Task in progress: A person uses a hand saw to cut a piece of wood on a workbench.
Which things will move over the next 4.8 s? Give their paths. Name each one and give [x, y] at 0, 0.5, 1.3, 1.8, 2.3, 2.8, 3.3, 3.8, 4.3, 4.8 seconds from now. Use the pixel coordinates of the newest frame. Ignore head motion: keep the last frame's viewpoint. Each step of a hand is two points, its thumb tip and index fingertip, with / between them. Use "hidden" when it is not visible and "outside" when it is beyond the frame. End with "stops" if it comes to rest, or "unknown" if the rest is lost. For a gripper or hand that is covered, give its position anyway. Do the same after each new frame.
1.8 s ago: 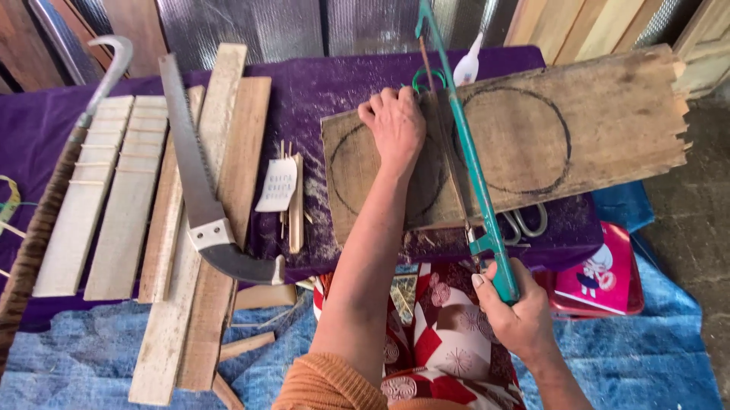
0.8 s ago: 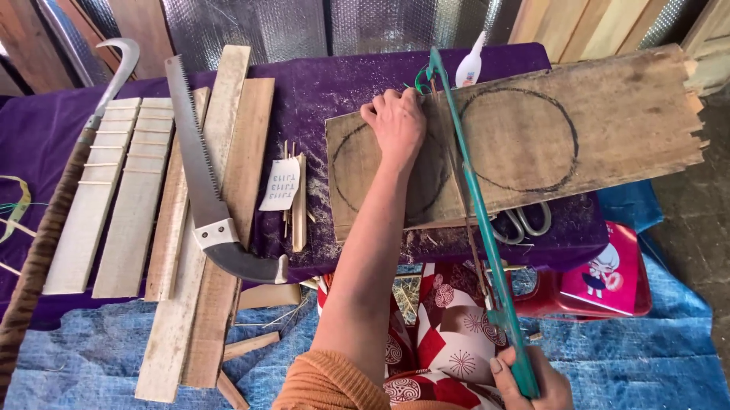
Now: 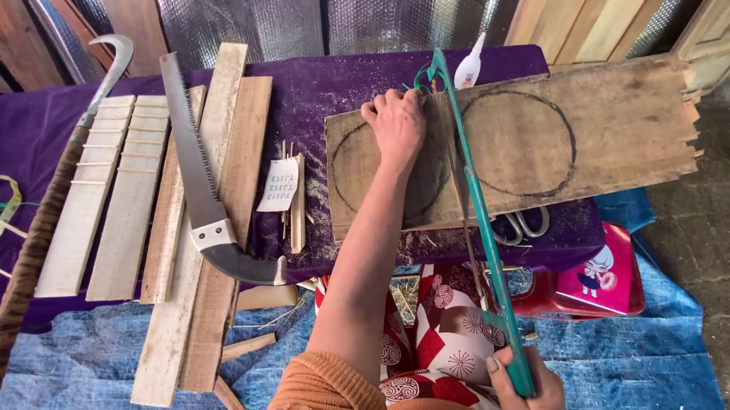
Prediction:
green hacksaw: [481, 219] [471, 167] [480, 204] [474, 205] [477, 198] [482, 201] [480, 200] [485, 202] stops
wooden board with two drawn circles: [513, 147] [514, 150] [511, 149] [518, 148] [519, 148] [525, 151] [530, 161] [521, 160] [524, 153] [527, 152]
left hand: [405, 101]/[414, 100] [405, 105]/[414, 105] [466, 215]/[442, 141] [441, 231]/[434, 168] [449, 230]/[436, 170] [436, 230]/[438, 172] [438, 233]/[443, 174] [455, 188]/[443, 178] [424, 109]/[423, 109] [419, 112]/[423, 113]
right hand: [491, 359]/[495, 368] [474, 305]/[481, 309] [491, 334]/[493, 338] [484, 339]/[488, 342] [484, 330]/[489, 335] [484, 334]/[487, 337] [482, 338]/[488, 339] [493, 334]/[493, 331] [493, 334]/[497, 337] [498, 334]/[504, 339]

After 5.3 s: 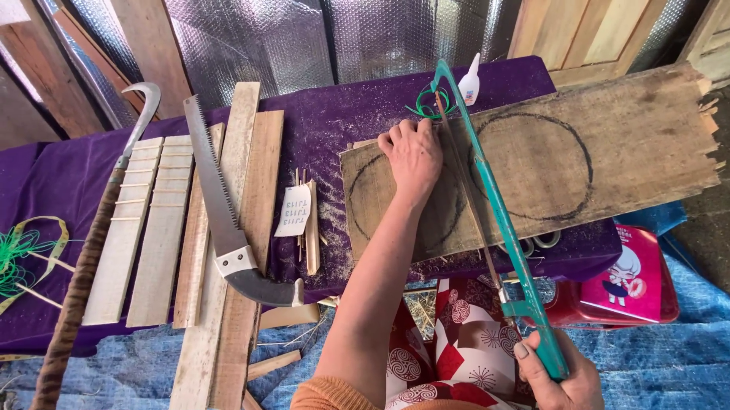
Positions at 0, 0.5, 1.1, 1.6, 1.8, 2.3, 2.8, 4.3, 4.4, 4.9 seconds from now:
green hacksaw: [501, 216] [501, 217] [501, 218] [484, 201] [497, 229] [482, 189] [483, 199] [499, 189] [500, 190] [492, 191]
right hand: [522, 346]/[523, 343] [523, 348]/[526, 341] [522, 349]/[524, 346] [503, 325]/[511, 331] [518, 363]/[527, 378] [500, 317]/[509, 325] [502, 326]/[509, 332] [517, 324]/[515, 320] stops

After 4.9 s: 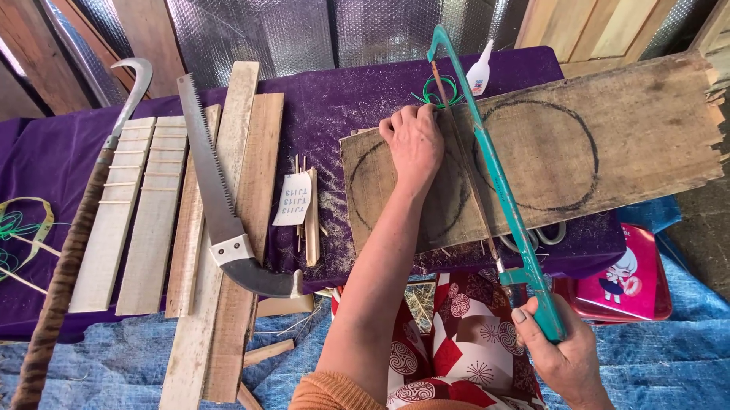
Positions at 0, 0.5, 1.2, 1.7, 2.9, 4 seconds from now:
green hacksaw: [500, 184] [499, 186] [493, 181] [505, 214] [499, 201] [507, 235]
right hand: [520, 317]/[521, 314] [519, 316]/[522, 317] [510, 306]/[518, 316] [524, 347]/[527, 352] [514, 337]/[523, 342] [527, 373]/[532, 379]

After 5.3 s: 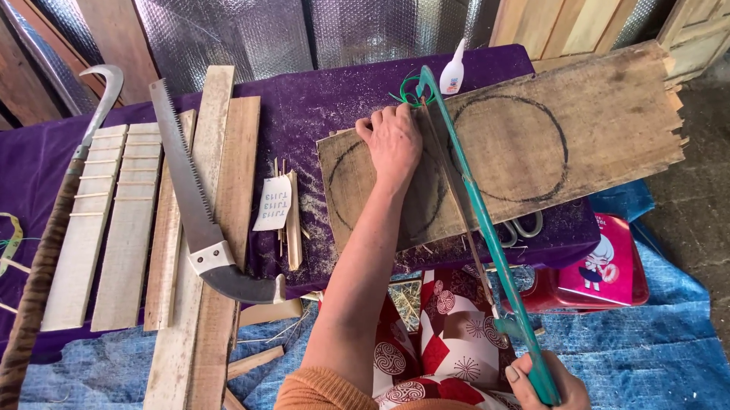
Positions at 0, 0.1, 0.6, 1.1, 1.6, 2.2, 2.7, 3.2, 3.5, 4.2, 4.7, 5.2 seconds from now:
green hacksaw: [488, 232] [484, 219] [484, 209] [469, 170] [487, 231] [481, 228] [466, 171] [492, 233] [470, 175] [478, 187] [494, 240] [472, 171]
right hand: [511, 366]/[516, 377] [504, 354]/[510, 360] [505, 342]/[510, 349] [487, 296]/[491, 299] [528, 360]/[518, 363] [506, 357]/[511, 360] [486, 297]/[495, 303] [519, 365]/[523, 367] [488, 301]/[493, 305] [498, 322]/[503, 326] [536, 367]/[532, 377] [487, 298]/[490, 298]

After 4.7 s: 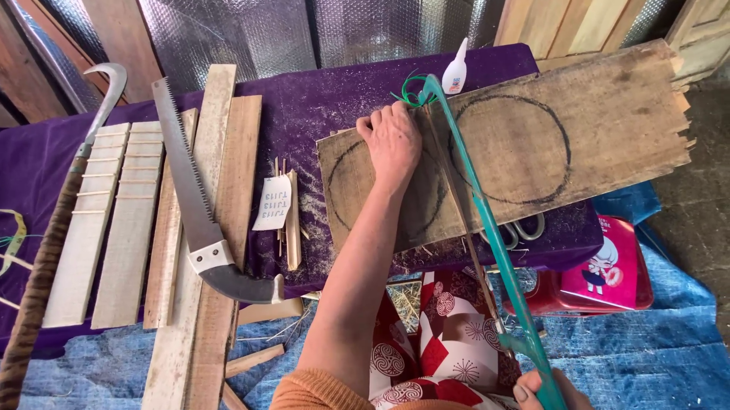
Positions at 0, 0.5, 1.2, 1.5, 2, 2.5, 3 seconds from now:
green hacksaw: [495, 241] [472, 171] [472, 171] [486, 219] [477, 181] [490, 228] [493, 222]
right hand: [535, 370]/[532, 380] [487, 300]/[489, 301] [483, 297]/[491, 303] [506, 359]/[509, 363] [488, 311]/[493, 315] [506, 366]/[511, 366] [508, 360]/[512, 355]

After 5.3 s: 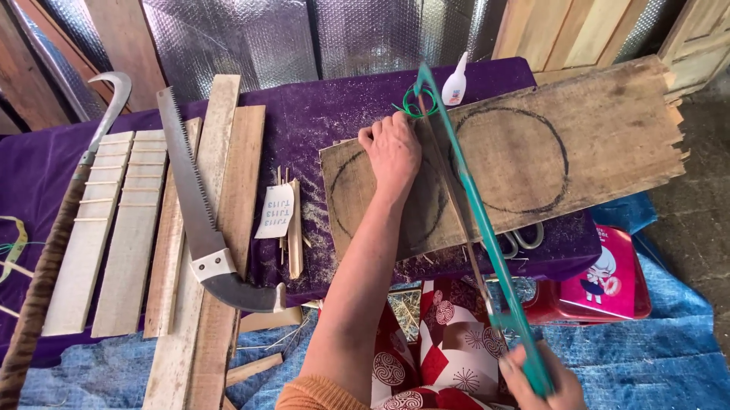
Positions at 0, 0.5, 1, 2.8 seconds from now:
green hacksaw: [484, 225] [470, 180] [488, 242] [485, 229]
right hand: [511, 362]/[511, 366] [487, 308]/[492, 312] [533, 364]/[521, 363] [503, 350]/[506, 349]

